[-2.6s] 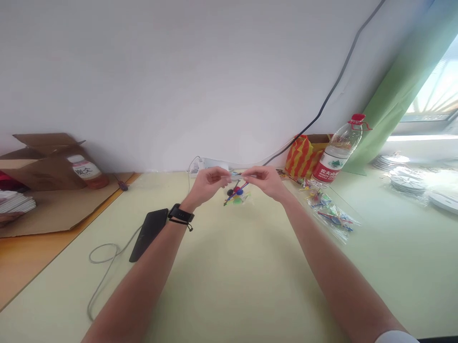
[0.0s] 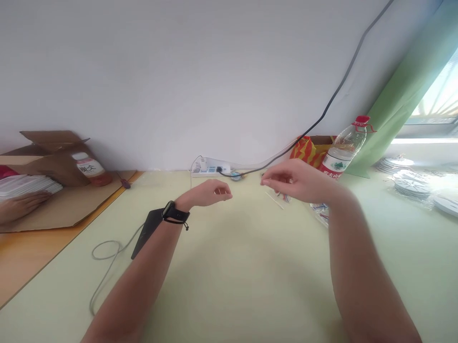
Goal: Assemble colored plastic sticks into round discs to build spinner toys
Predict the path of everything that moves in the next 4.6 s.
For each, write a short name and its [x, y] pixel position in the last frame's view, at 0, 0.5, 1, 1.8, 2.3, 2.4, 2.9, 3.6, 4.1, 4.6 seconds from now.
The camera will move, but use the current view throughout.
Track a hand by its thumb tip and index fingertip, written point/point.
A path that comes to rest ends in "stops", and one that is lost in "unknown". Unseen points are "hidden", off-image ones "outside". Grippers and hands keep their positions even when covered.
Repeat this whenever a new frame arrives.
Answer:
left hand: [231, 198]/[229, 200] [241, 208]/[235, 210] [237, 201]/[234, 204] [241, 206]/[242, 194] [240, 224]/[244, 201] [240, 230]/[245, 202] [247, 232]/[248, 198] [246, 233]/[246, 198] [247, 234]/[246, 200] [242, 217]/[239, 198]

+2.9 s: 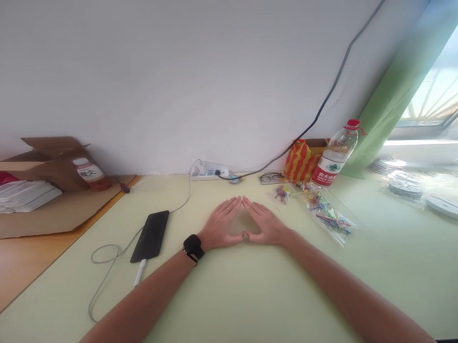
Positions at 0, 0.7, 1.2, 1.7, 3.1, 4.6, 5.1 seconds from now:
small clear plastic bag: [282, 195] [282, 195] [282, 195] [275, 198] [242, 178] hidden hidden
black plastic stick: hidden hidden hidden hidden [221, 214] [215, 197] [217, 195]
black plastic disc: hidden hidden hidden hidden [221, 216] [214, 199] [217, 193]
left hand: [245, 234]/[246, 201] [245, 235]/[244, 200] [245, 236]/[244, 202] [241, 219]/[237, 201] [218, 194]/[227, 203] [216, 191]/[214, 188] [218, 195]/[222, 189]
right hand: [246, 234]/[242, 201] [245, 234]/[243, 200] [244, 235]/[241, 201] [251, 218]/[252, 203] [257, 169]/[254, 168] [216, 201]/[215, 202] [218, 193]/[220, 192]

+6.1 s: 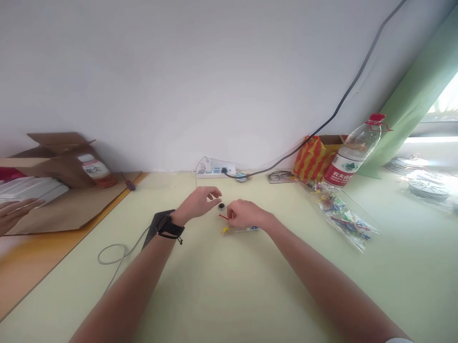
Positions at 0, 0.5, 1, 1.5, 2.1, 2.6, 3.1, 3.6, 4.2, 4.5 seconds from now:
black plastic stick: [240, 202] [253, 213] stops
red plastic stick: [225, 217] [235, 200] [241, 193] [244, 199] [249, 209] stops
red plastic disc: [233, 210] [234, 197] [230, 200] [230, 203] [230, 207] stops
yellow plastic stick: [225, 231] [225, 231] [225, 231] [232, 222] [237, 194] [231, 197] [238, 202] stops
yellow plastic disc: [225, 230] [225, 230] [225, 230] [231, 210] [237, 193] [230, 196] [223, 217] stops
green plastic stick: [244, 220] [244, 220] [244, 220] [244, 220] [244, 220] [244, 220] [244, 220] [240, 207] [235, 193] [233, 197]
green plastic disc: [243, 219] [243, 219] [243, 219] [243, 219] [243, 219] [243, 219] [243, 219] [238, 207] [234, 194] [232, 198]
left hand: [222, 200]/[222, 200] [235, 201]/[235, 198] [235, 201]/[233, 203] [228, 206]/[232, 205] [230, 197]/[232, 192] [233, 202]/[231, 202] [226, 221]/[225, 218] [228, 216]/[234, 210] [236, 201]/[238, 199] [234, 206]/[233, 207]
right hand: [234, 226]/[235, 224] [235, 198]/[237, 197] [244, 196]/[239, 196] [237, 221]/[232, 222] [235, 193]/[238, 194] [231, 199]/[231, 198] [239, 210]/[241, 207] [245, 212]/[244, 209] [236, 199]/[238, 198] [235, 199]/[235, 201]

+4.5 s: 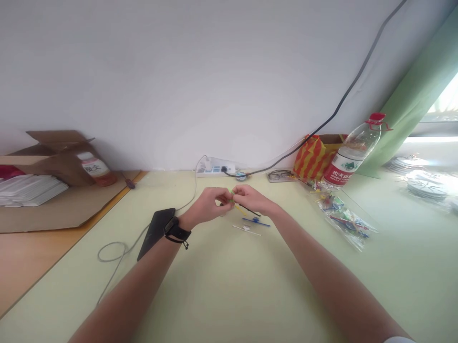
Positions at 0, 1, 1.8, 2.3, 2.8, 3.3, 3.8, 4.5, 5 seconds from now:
green plastic disc: [231, 196] [230, 213] stops
blue plastic stick: [256, 222] [244, 198] [233, 194] [233, 192] [247, 214] stops
blue plastic disc: [255, 220] [243, 197] [232, 195] [224, 202] [218, 221] stops
white plastic stick: [247, 230] [247, 230] [247, 230] [247, 230] [246, 230] [238, 196] [235, 200] [239, 204] [239, 216]
white plastic disc: [247, 229] [247, 229] [247, 229] [247, 229] [242, 213] [237, 199] [234, 197] [233, 223] [230, 220]
left hand: [233, 205]/[233, 206] [237, 200]/[238, 193] [234, 197]/[235, 194] [231, 208]/[229, 208] [220, 226]/[218, 221] [235, 203]/[237, 195] [233, 201]/[238, 197] [232, 226]/[234, 225] [231, 225]/[234, 215]
right hand: [235, 198]/[235, 199] [242, 196]/[237, 193] [231, 192]/[229, 187] [236, 196]/[231, 198] [245, 239]/[247, 227] [234, 202]/[233, 202] [233, 198]/[234, 199] [238, 211]/[241, 212] [242, 206]/[245, 202]

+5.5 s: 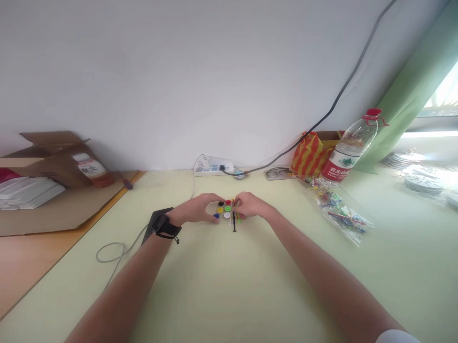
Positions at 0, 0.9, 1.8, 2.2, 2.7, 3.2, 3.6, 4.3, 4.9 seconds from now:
second small clear plastic bag: hidden hidden hidden [292, 192] [272, 206] [261, 190] [272, 173] hidden hidden
green plastic stick: hidden hidden hidden hidden hidden hidden [253, 205] [258, 206] [246, 180]
green plastic disc: hidden hidden hidden hidden hidden hidden hidden [258, 205] [246, 185]
left hand: [220, 222]/[227, 203] [225, 219]/[229, 200] [251, 209]/[256, 204] [250, 209]/[251, 200] [250, 197]/[250, 193] [259, 203]/[259, 191] [258, 215]/[259, 202] [262, 211]/[259, 208] [249, 187]/[245, 185]
right hand: [230, 214]/[234, 210] [233, 216]/[228, 206] [315, 182]/[317, 179] [296, 190]/[297, 191] [271, 198]/[276, 199] [263, 183]/[266, 179] [276, 164]/[277, 164] [264, 180]/[260, 181] [253, 194]/[249, 191]

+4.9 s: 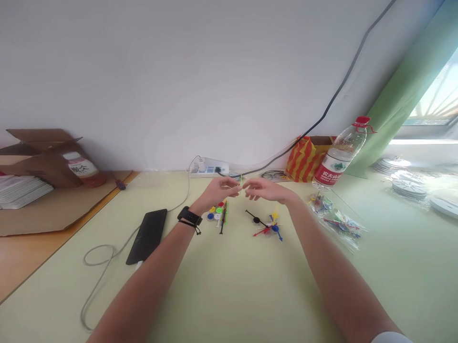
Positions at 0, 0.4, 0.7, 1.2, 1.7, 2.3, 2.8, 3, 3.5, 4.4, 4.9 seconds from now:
green plastic stick: [240, 183] [237, 190] [247, 199] hidden hidden [254, 202] [254, 202] hidden hidden hidden hidden
green plastic disc: [240, 188] [236, 191] [234, 203] stops
black plastic stick: [257, 219] [257, 219] [257, 219] [248, 202] [244, 190] [257, 212] stops
black plastic disc: [256, 220] [256, 220] [256, 220] [247, 201] [242, 191] [241, 205] stops
yellow plastic stick: [273, 218] [273, 218] [273, 218] [273, 218] [273, 218] [274, 215] [266, 200] [252, 181] [245, 187] [245, 194] [251, 200]
yellow plastic disc: [275, 215] [275, 215] [275, 215] [275, 215] [275, 215] [274, 215] [268, 200] [252, 184] [244, 182] [238, 201] [234, 216]
left hand: [243, 190]/[240, 188] [240, 198]/[234, 196] [241, 209]/[239, 207] [241, 194]/[241, 195] [247, 199]/[244, 200] [243, 209]/[244, 206] [245, 202]/[245, 199] [251, 193]/[249, 183] [244, 189]/[245, 184] [240, 211]/[238, 211] [236, 219]/[237, 210]
right hand: [247, 196]/[244, 194] [240, 194]/[236, 194] [251, 205]/[249, 201] [246, 209]/[247, 207] [246, 193]/[246, 196] [280, 218]/[273, 213] [269, 206]/[271, 202] [251, 188]/[255, 196] [245, 188]/[244, 186] [247, 201]/[246, 200] [267, 224]/[266, 218]

